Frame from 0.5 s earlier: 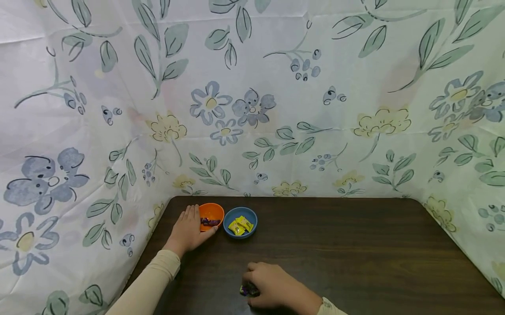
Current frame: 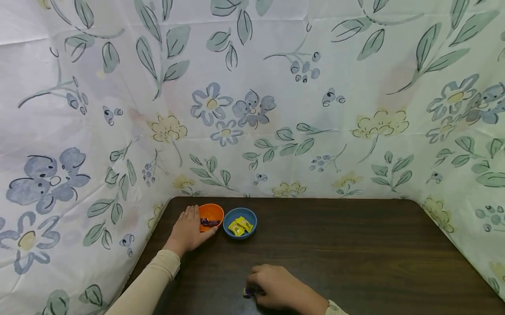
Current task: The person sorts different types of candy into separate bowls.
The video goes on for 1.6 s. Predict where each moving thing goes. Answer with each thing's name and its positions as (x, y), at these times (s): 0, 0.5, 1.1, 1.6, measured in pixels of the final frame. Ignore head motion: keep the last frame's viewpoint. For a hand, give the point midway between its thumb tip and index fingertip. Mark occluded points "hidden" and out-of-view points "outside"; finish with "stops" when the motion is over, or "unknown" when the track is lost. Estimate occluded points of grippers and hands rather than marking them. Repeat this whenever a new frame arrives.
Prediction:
purple wrapped candy: (250, 292) (257, 278) (252, 239) (234, 216)
right hand: (251, 297) (257, 282) (250, 244) (231, 221)

